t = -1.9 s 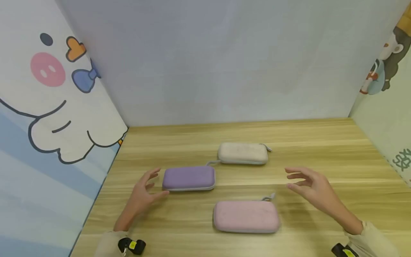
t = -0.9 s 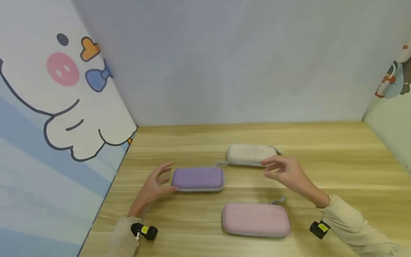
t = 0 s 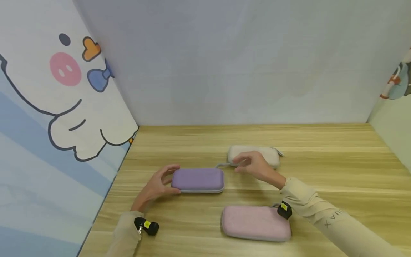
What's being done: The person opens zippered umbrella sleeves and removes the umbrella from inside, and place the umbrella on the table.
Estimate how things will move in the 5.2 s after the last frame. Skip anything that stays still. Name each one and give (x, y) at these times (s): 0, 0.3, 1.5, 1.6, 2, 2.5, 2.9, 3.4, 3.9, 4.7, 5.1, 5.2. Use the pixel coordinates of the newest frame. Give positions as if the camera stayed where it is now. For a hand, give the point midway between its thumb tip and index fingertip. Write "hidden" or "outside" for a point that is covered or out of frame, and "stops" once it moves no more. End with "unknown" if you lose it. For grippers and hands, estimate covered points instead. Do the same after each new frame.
right hand: (231, 164) (224, 164) (217, 164) (217, 164) (217, 164) (218, 166) (217, 167) (229, 169) (230, 169) (229, 177) (227, 181) (226, 183)

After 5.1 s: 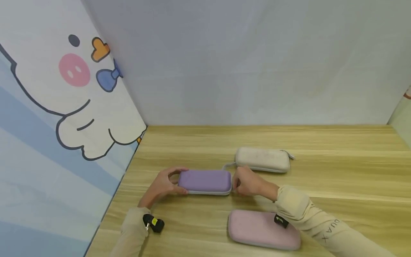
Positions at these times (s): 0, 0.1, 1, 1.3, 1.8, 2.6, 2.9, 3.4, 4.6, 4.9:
left hand: (187, 178) (187, 178) (185, 182) (186, 183) (189, 184) (191, 184) (192, 184) (194, 185) (200, 185) (200, 186)
right hand: (233, 186) (231, 188) (226, 188) (227, 186) (225, 183) (224, 179) (223, 178) (220, 179) (221, 181) (219, 183)

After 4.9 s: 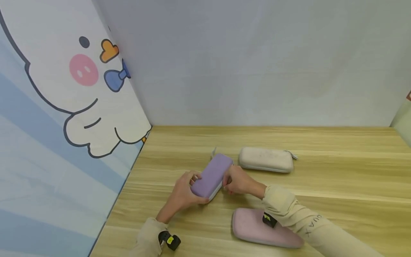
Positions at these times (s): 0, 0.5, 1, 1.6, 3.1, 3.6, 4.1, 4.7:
left hand: (203, 185) (205, 185) (204, 186) (204, 187) (206, 184) (206, 182) (208, 178) (213, 178)
right hand: (222, 183) (223, 183) (222, 185) (219, 190) (221, 194) (222, 196) (226, 193) (230, 191)

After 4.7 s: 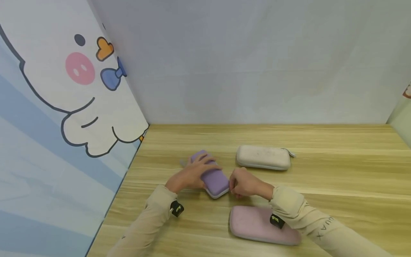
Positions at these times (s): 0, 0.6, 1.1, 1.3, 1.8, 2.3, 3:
left hand: (211, 175) (212, 173) (212, 170) (211, 169) (208, 167) (202, 168) (191, 169)

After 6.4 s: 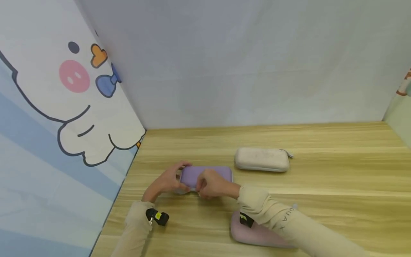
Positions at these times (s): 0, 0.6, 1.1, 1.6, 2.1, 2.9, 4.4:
purple zippered umbrella case: (205, 178) (205, 180) (205, 185) (205, 190) (205, 193) (204, 196) (207, 193)
left hand: (189, 172) (185, 158) (185, 166) (182, 183) (180, 194) (181, 199) (185, 197)
right hand: (198, 188) (203, 170) (213, 162) (219, 168) (217, 177) stops

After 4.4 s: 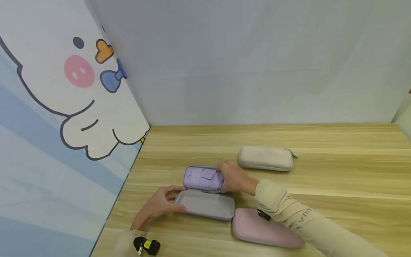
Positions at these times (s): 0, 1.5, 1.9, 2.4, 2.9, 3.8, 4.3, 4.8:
folded lavender umbrella: (207, 178) (206, 166) (205, 156) (206, 150) (206, 150) (206, 152) stops
left hand: (184, 195) (184, 192) (184, 192) (182, 191) (182, 191) (180, 192) (179, 188) (178, 170)
right hand: (217, 178) (218, 165) (215, 155) (214, 149) (214, 149) (216, 148) (220, 144) (227, 143)

